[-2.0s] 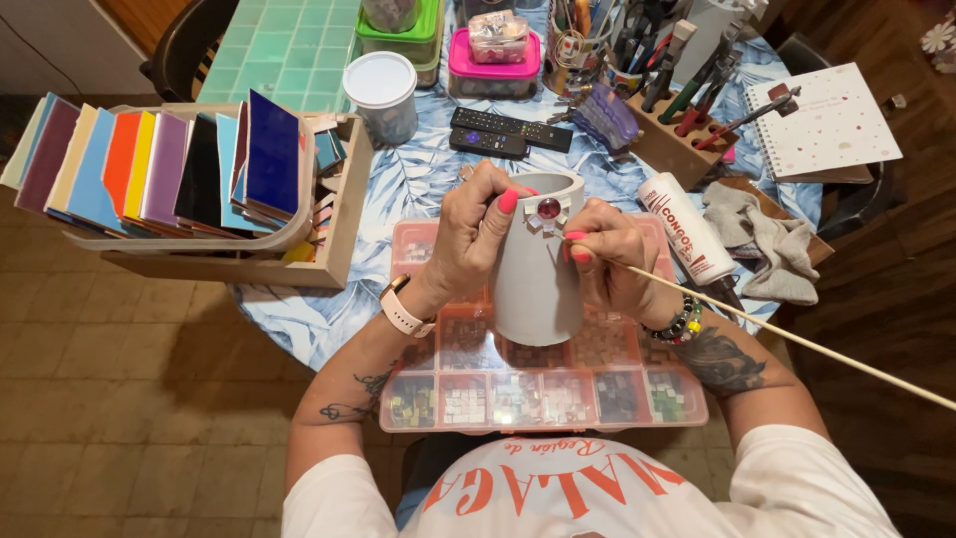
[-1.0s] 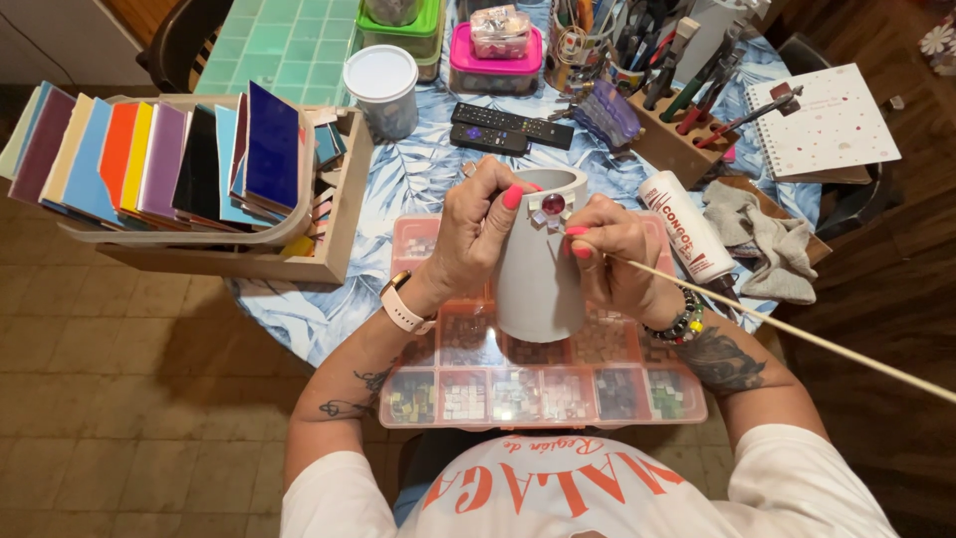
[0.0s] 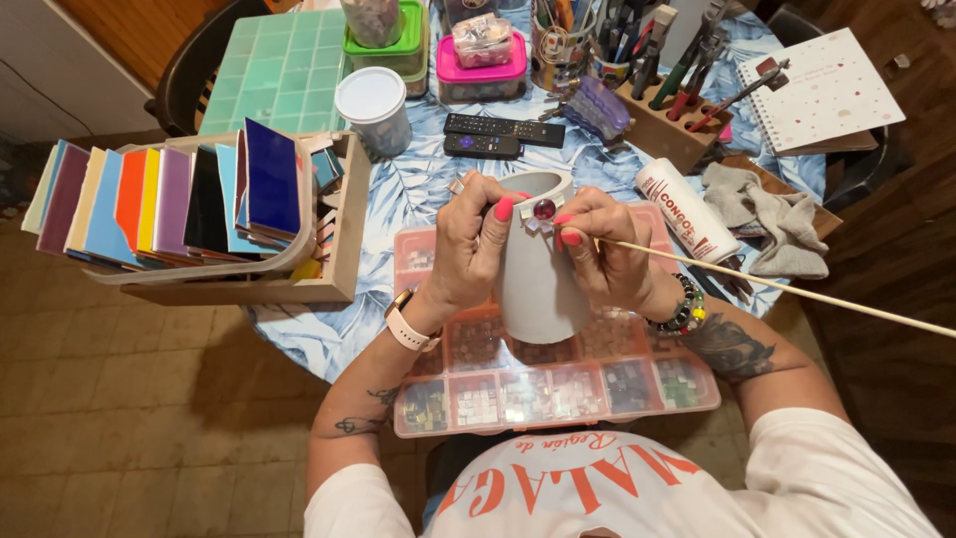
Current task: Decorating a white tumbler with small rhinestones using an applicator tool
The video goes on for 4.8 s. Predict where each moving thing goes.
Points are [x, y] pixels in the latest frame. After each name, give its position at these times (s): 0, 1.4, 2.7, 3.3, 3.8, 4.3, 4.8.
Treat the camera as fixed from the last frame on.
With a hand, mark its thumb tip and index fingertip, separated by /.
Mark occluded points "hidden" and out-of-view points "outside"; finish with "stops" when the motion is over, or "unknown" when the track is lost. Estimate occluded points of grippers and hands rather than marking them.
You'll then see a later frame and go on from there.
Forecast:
white tumbler with red gem decoration: [539, 263] [564, 291] [562, 291] [556, 292] [560, 290] [558, 281] [561, 279]
long thin wooden applicator stick: [769, 284] [842, 181] [772, 329] [743, 332] [732, 334] [710, 341] [703, 345]
left hand: [503, 202]/[522, 201] [529, 232]/[545, 221] [524, 236]/[545, 220] [537, 252]/[543, 223] [533, 257]/[542, 232] [517, 247]/[534, 221] [520, 242]/[533, 217]
right hand: [569, 233]/[565, 227] [651, 183]/[629, 189] [612, 225]/[578, 212] [603, 233]/[569, 212] [607, 235]/[569, 211] [590, 221]/[558, 195] [589, 219]/[558, 192]

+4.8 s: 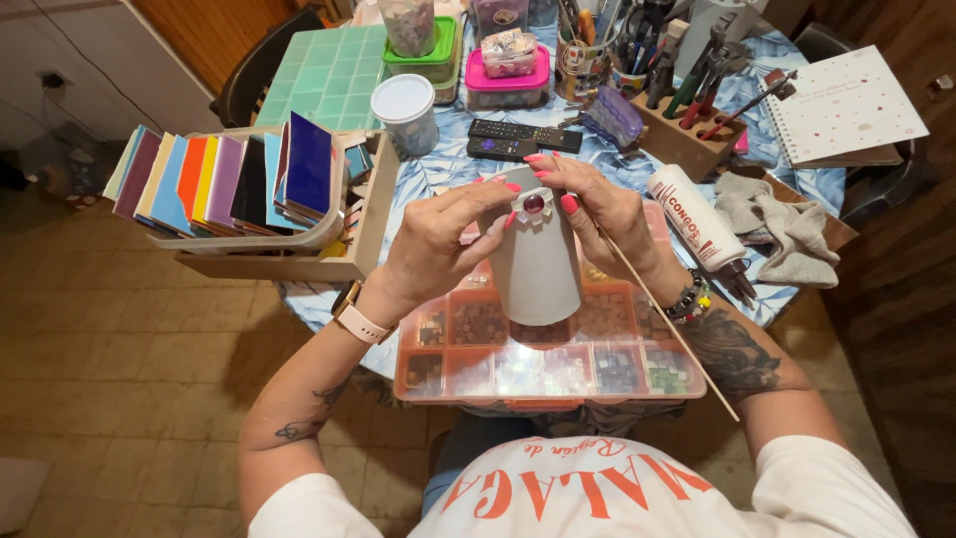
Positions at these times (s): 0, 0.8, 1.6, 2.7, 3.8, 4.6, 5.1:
long thin wooden applicator stick: [663, 317] [664, 316] [662, 319] [662, 322] [659, 321] [635, 323] [591, 298]
left hand: [504, 218]/[516, 196] [507, 212]/[522, 194] [510, 212]/[531, 197] [513, 213]/[534, 194] [503, 217]/[523, 182] [487, 206]/[509, 209] [485, 200]/[506, 204]

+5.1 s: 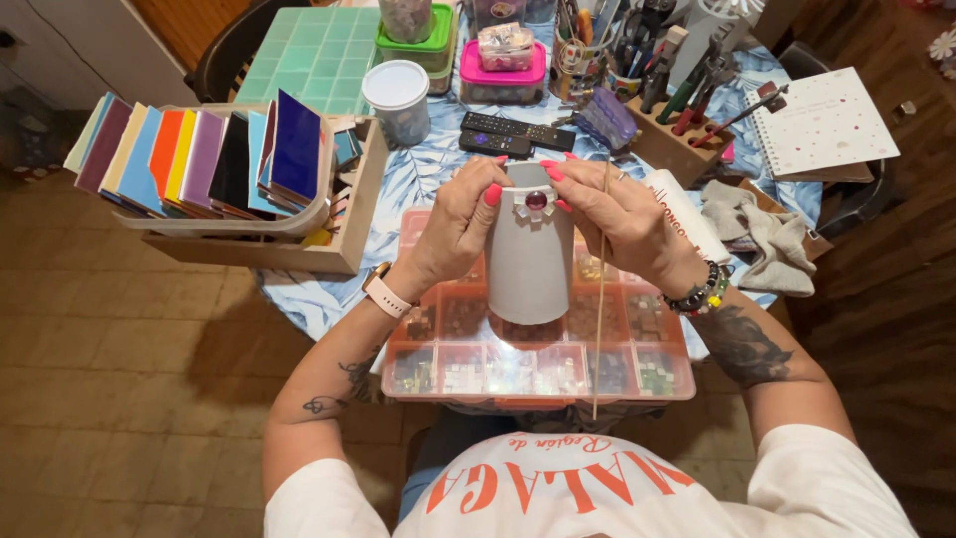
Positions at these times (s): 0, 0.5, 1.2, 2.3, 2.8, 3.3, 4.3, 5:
white tumbler with red gem decoration: [529, 248] [529, 249] [530, 250] [318, 337] [276, 447] [291, 437] [505, 302] [513, 308]
long thin wooden applicator stick: [600, 296] [599, 297] [597, 298] [785, 366] hidden hidden [746, 422] [732, 328]
left hand: [495, 190]/[514, 195] [493, 192]/[512, 199] [495, 191]/[513, 200] [223, 295]/[263, 301] [197, 431]/[243, 427] [225, 422]/[262, 426] [432, 276]/[468, 285] [450, 260]/[477, 265]
right hand: [560, 200]/[545, 183] [559, 202]/[541, 182] [559, 203]/[541, 181] [669, 253]/[646, 259] unknown

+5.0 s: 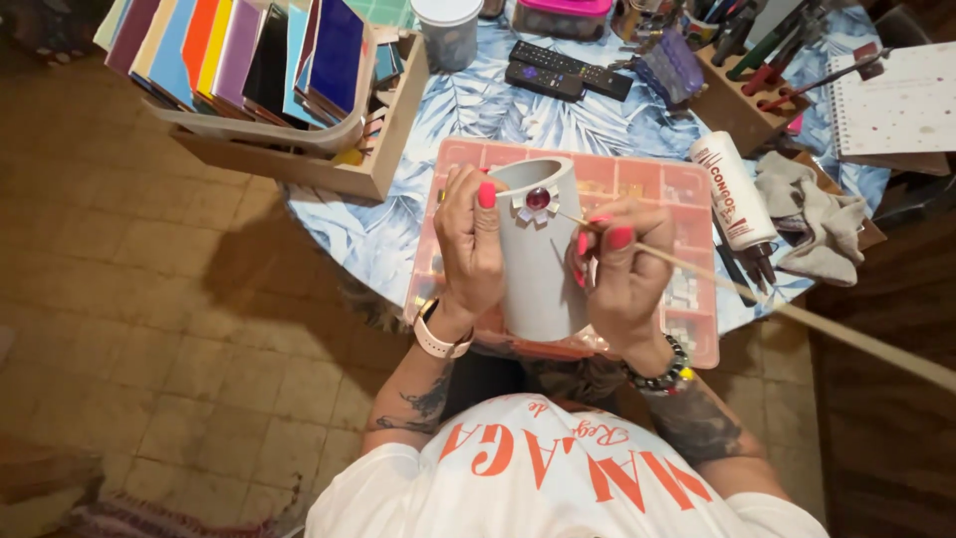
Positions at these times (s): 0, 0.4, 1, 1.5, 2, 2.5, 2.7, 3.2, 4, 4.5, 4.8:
long thin wooden applicator stick: [762, 300] [700, 387] [700, 387] [692, 390] [690, 390] [690, 392] [690, 391] [713, 400] [739, 405] [713, 405] [701, 402]
right hand: [628, 226]/[607, 220] [571, 263]/[568, 251] [567, 261]/[563, 247] [562, 260]/[558, 246] [559, 262]/[557, 248] [560, 264]/[557, 252] [561, 264]/[558, 252] [582, 269]/[576, 263] [579, 254]/[577, 243] stops

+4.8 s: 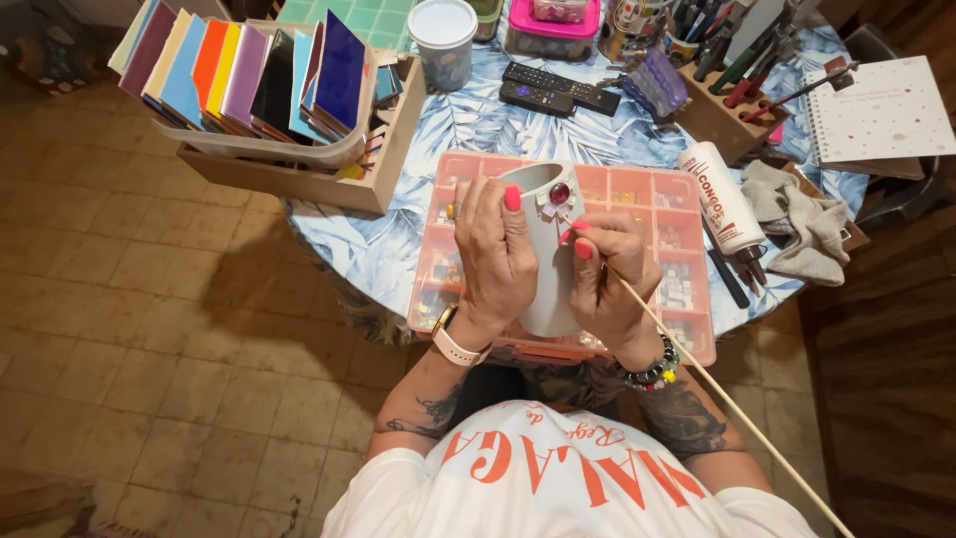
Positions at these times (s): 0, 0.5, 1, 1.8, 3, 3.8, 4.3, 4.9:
white tumbler with red gem decoration: [550, 251] [552, 246] [559, 247] [559, 256] [568, 265] [566, 264] [532, 188] [514, 78]
long thin wooden applicator stick: [707, 380] [859, 103] [857, 184] [855, 291] [789, 348] [771, 354] [843, 165] [758, 37]
left hand: [505, 196]/[521, 210] [496, 172]/[515, 189] [507, 177]/[525, 193] [504, 219]/[532, 218] [590, 267]/[538, 220] [593, 277]/[536, 219] [441, 57]/[503, 140] outside/[485, 39]
right hand: [582, 245]/[577, 230] [762, 176]/[733, 214] [644, 259]/[614, 231] [772, 224]/[685, 214] [644, 268]/[621, 254] [623, 261]/[604, 252] [751, 204]/[722, 239] [696, 116]/[687, 147]

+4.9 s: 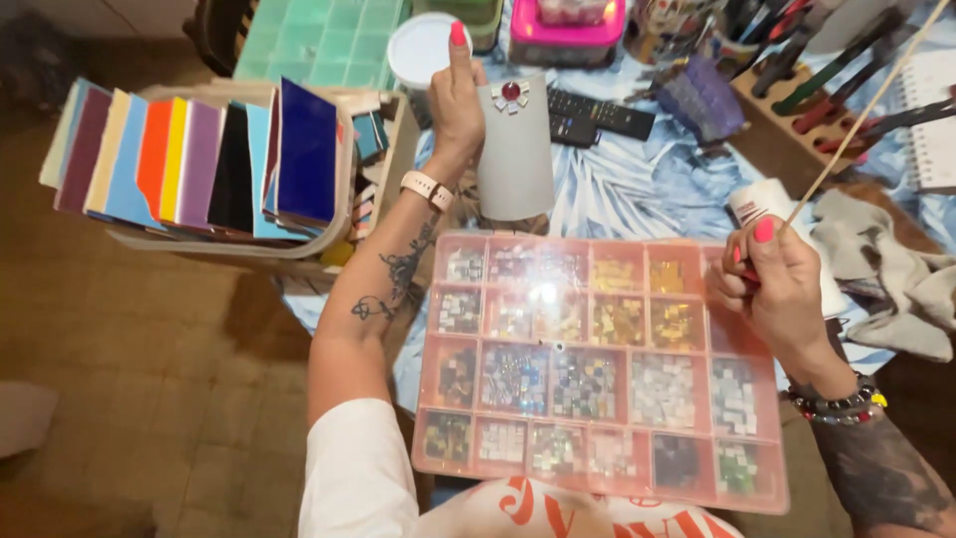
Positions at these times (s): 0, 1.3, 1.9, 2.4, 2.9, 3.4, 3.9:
white tumbler with red gem decoration: [514, 149] [523, 172] [532, 172] [553, 152] [558, 90] [508, 125] [473, 148]
long thin wooden applicator stick: [859, 123] [814, 111] [716, 92] [652, 80] [567, 79] [487, 79] [413, 79]
left hand: [455, 40]/[474, 100] [485, 68]/[493, 133] [533, 163]/[512, 144] [537, 168]/[529, 147] [504, 176]/[493, 125] [387, 350]/[368, 294] [346, 409]/[358, 383]
right hand: [760, 227]/[745, 260] [719, 243]/[723, 266] [679, 192]/[702, 206] [589, 146]/[616, 153] [602, 50]/[620, 42] unknown

